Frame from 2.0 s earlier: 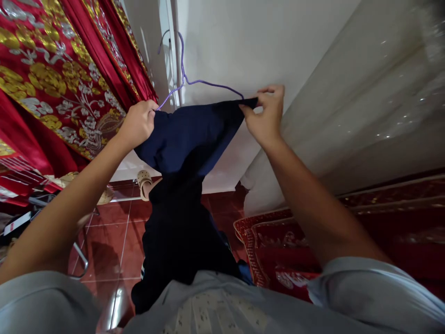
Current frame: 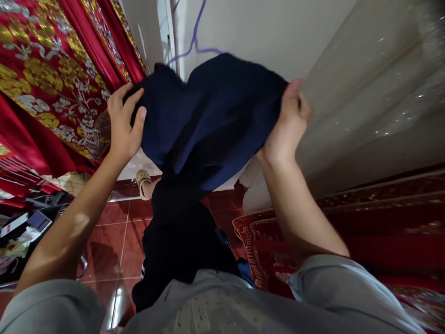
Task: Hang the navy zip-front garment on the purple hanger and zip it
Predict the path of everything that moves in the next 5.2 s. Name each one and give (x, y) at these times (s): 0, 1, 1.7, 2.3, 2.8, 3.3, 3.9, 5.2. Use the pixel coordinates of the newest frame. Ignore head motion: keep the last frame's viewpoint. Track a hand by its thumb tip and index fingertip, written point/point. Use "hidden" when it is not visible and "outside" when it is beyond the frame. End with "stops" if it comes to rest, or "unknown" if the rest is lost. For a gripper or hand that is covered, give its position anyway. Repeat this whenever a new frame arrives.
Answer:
navy zip-front garment: (205, 135) (159, 177) (189, 149) (184, 160) (184, 162) (183, 160) (182, 161) (181, 156)
purple wire hanger: (194, 47) (125, 136) (170, 72) (171, 82) stops
left hand: (147, 108)/(144, 94) (102, 122)/(98, 105) (162, 161)/(164, 138) (195, 184)/(194, 179) (192, 188)/(173, 171) (186, 189)/(188, 186) (186, 188)/(187, 191) (180, 108)/(175, 116)
right hand: (298, 72)/(273, 109) (194, 140)/(197, 152) (261, 84)/(237, 92) (190, 184)/(193, 180) (188, 184)/(189, 178) (191, 180)/(191, 182) (191, 182)/(190, 184) (183, 119)/(178, 122)

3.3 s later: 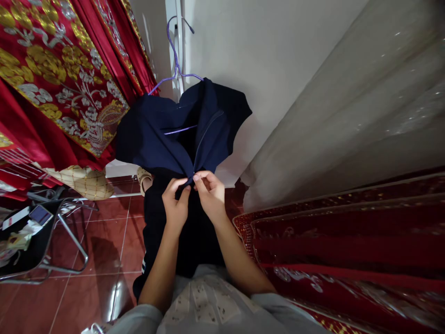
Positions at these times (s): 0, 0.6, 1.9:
left hand: (189, 185)/(191, 181) (190, 184)/(190, 187) (187, 101)/(180, 109)
right hand: (195, 176)/(194, 178) (195, 178)/(194, 180) (189, 112)/(183, 116)

